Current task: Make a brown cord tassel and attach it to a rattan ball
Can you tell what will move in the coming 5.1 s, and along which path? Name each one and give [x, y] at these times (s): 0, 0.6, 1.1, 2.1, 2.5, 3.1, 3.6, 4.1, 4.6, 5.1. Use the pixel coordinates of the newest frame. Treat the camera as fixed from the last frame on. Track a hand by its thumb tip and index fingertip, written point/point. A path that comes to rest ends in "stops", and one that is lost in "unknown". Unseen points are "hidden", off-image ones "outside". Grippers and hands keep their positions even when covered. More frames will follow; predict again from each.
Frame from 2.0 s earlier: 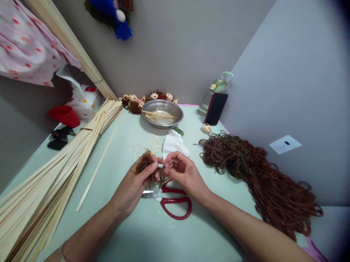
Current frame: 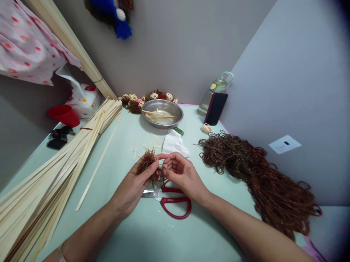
left hand: [160, 161]/[161, 158] [163, 168]/[164, 167] [158, 163]/[160, 159] [163, 166]/[161, 167] [163, 166]/[161, 167] [163, 165]/[162, 166] [164, 168]/[163, 168] [159, 163]/[159, 165] [163, 166]/[162, 166] [163, 165]/[161, 168]
right hand: [161, 170]/[166, 165] [162, 169]/[166, 163] [161, 170]/[165, 164] [164, 164]/[165, 167] [167, 160]/[167, 173] [163, 166]/[165, 168] [162, 170]/[163, 165] [162, 171]/[165, 164] [161, 169]/[163, 168] [163, 165]/[165, 164]

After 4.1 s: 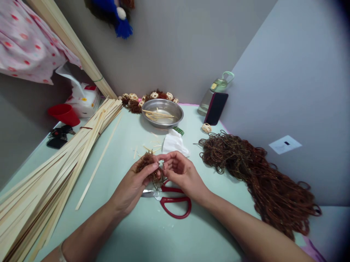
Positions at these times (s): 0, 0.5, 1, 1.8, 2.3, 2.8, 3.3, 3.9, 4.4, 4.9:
left hand: [160, 162]/[159, 164] [163, 165]/[162, 165] [163, 165]/[161, 167] [165, 167]/[165, 168] [163, 164]/[162, 166] [163, 166]/[161, 167] [161, 164]/[161, 167] [164, 166]/[162, 168] [157, 159]/[159, 160] [164, 167]/[163, 167]
right hand: [162, 170]/[165, 163] [162, 168]/[163, 167] [164, 164]/[165, 164] [166, 158]/[165, 164] [163, 164]/[166, 167] [162, 167]/[163, 169] [161, 170]/[163, 171] [162, 167]/[164, 168] [161, 169]/[164, 171] [168, 157]/[167, 160]

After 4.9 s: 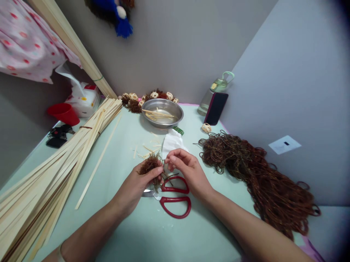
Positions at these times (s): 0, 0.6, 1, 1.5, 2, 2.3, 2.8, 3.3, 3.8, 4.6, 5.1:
left hand: [164, 167]/[163, 167] [166, 170]/[165, 170] [163, 164]/[161, 165] [161, 164]/[161, 161] [162, 165]/[160, 165] [162, 163]/[161, 164] [163, 167]/[162, 168] [158, 161]/[158, 161] [161, 163]/[162, 167] [161, 163]/[161, 166] [159, 162]/[161, 163]
right hand: [169, 157]/[167, 160] [168, 158]/[169, 165] [164, 163]/[166, 170] [165, 163]/[166, 169] [165, 161]/[171, 177] [164, 162]/[167, 169] [162, 169]/[165, 170] [163, 169]/[167, 172] [168, 160]/[170, 164] [162, 167]/[165, 170] [168, 158]/[165, 159]

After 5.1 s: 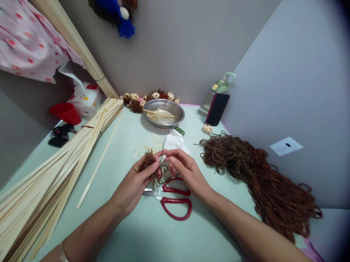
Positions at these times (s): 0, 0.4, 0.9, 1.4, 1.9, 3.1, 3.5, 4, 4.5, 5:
brown cord tassel: [150, 166] [152, 167] [153, 169] [153, 169] [154, 171] [149, 165] [155, 170] [149, 166] [151, 167] [153, 168]
left hand: [160, 161]/[161, 163] [162, 163]/[164, 163] [163, 163]/[165, 165] [164, 166]/[164, 166] [166, 169]/[164, 172] [159, 161]/[161, 162] [167, 168]/[165, 168] [161, 162]/[162, 161] [165, 166]/[161, 167] [163, 165]/[162, 168]
right hand: [169, 158]/[166, 158] [172, 161]/[165, 164] [166, 163]/[167, 169] [165, 169]/[166, 171] [166, 172]/[167, 173] [165, 164]/[162, 173] [166, 160]/[168, 170] [163, 170]/[166, 172] [169, 156]/[171, 170] [164, 165]/[167, 168]

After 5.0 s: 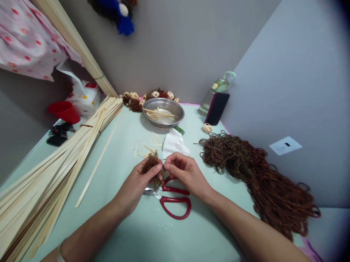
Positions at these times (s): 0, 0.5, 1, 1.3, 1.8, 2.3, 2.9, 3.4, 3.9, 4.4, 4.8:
left hand: [163, 164]/[162, 167] [163, 165]/[162, 168] [164, 164]/[163, 169] [164, 165]/[162, 167] [164, 166]/[164, 168] [159, 160]/[159, 160] [161, 166]/[160, 166] [166, 166]/[162, 169] [162, 163]/[159, 162] [163, 164]/[161, 168] [160, 160]/[159, 164]
right hand: [164, 164]/[166, 168] [163, 170]/[166, 172] [165, 162]/[168, 174] [163, 165]/[166, 169] [164, 173]/[167, 172] [163, 170]/[167, 172] [160, 178]/[162, 179] [163, 167]/[165, 170] [162, 167]/[166, 169] [163, 168]/[166, 169] [164, 170]/[166, 171]

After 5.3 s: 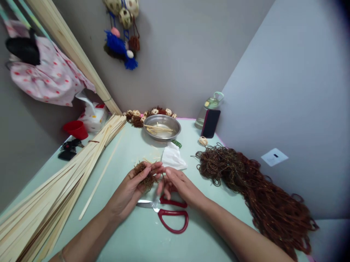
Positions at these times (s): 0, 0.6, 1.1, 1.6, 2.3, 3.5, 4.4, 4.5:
brown cord tassel: [144, 177] [154, 183] [152, 205] [153, 189] [149, 181] [155, 169] [166, 171] [166, 173]
left hand: [152, 167]/[152, 168] [145, 167]/[141, 163] [166, 189]/[170, 195] [158, 184]/[157, 184] [168, 189]/[169, 181] [162, 174]/[161, 178] [163, 178]/[159, 179] [163, 178]/[159, 180]
right hand: [165, 170]/[159, 179] [167, 170]/[165, 179] [171, 171]/[169, 180] [169, 176]/[171, 174] [158, 182]/[161, 188] [160, 175]/[157, 175] [171, 174]/[169, 165] [173, 171]/[171, 164]

